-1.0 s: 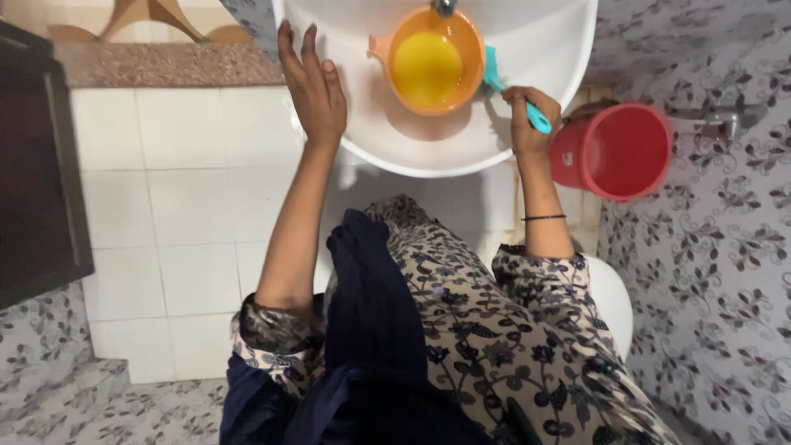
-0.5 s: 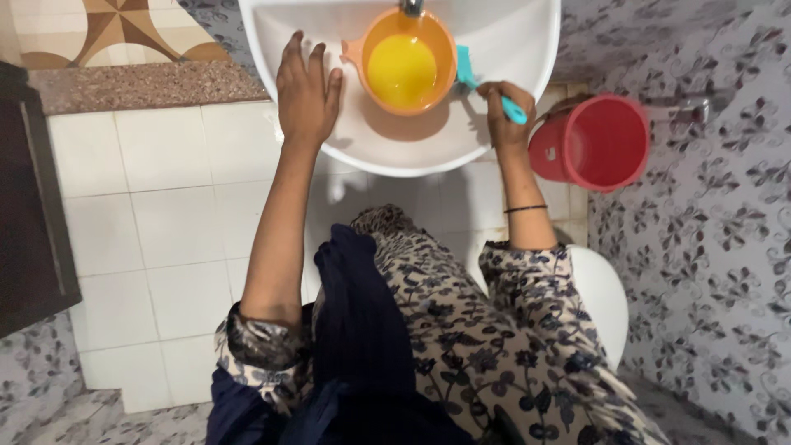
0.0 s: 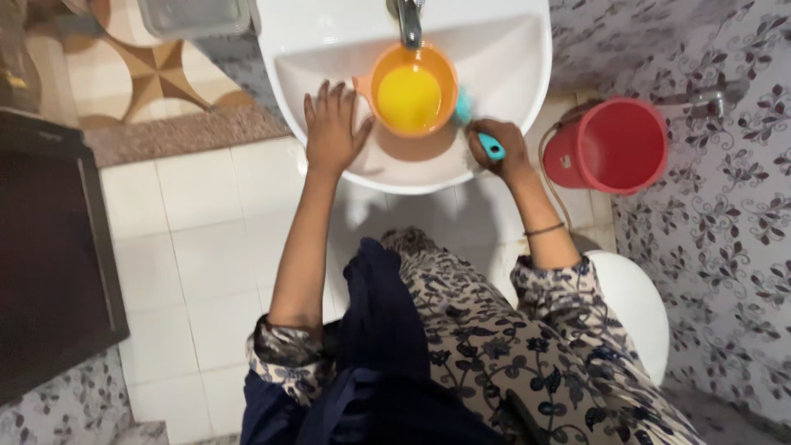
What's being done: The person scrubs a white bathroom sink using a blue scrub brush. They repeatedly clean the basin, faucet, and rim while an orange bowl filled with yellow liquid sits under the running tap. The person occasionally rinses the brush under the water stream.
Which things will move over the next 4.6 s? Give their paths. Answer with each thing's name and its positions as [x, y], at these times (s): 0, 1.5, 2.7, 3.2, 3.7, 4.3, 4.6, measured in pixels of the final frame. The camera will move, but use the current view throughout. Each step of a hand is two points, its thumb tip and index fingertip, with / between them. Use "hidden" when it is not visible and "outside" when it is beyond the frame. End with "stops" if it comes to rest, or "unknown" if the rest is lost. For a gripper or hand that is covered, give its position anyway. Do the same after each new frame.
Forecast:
turquoise scrub brush: [475, 126] [357, 165] [438, 142] [491, 92] [504, 43] [454, 64] [513, 49]
left hand: [370, 114]/[350, 86] [340, 130]/[315, 93] [321, 113]/[324, 99] [325, 109]/[322, 101] [317, 110]/[319, 102] [324, 119]/[326, 110] [321, 117]/[323, 108]
right hand: [478, 129]/[476, 124] [356, 177]/[357, 163] [444, 165]/[437, 152] [493, 119]/[491, 111] [481, 65]/[481, 47] [467, 115]/[463, 94] [491, 86]/[489, 74]

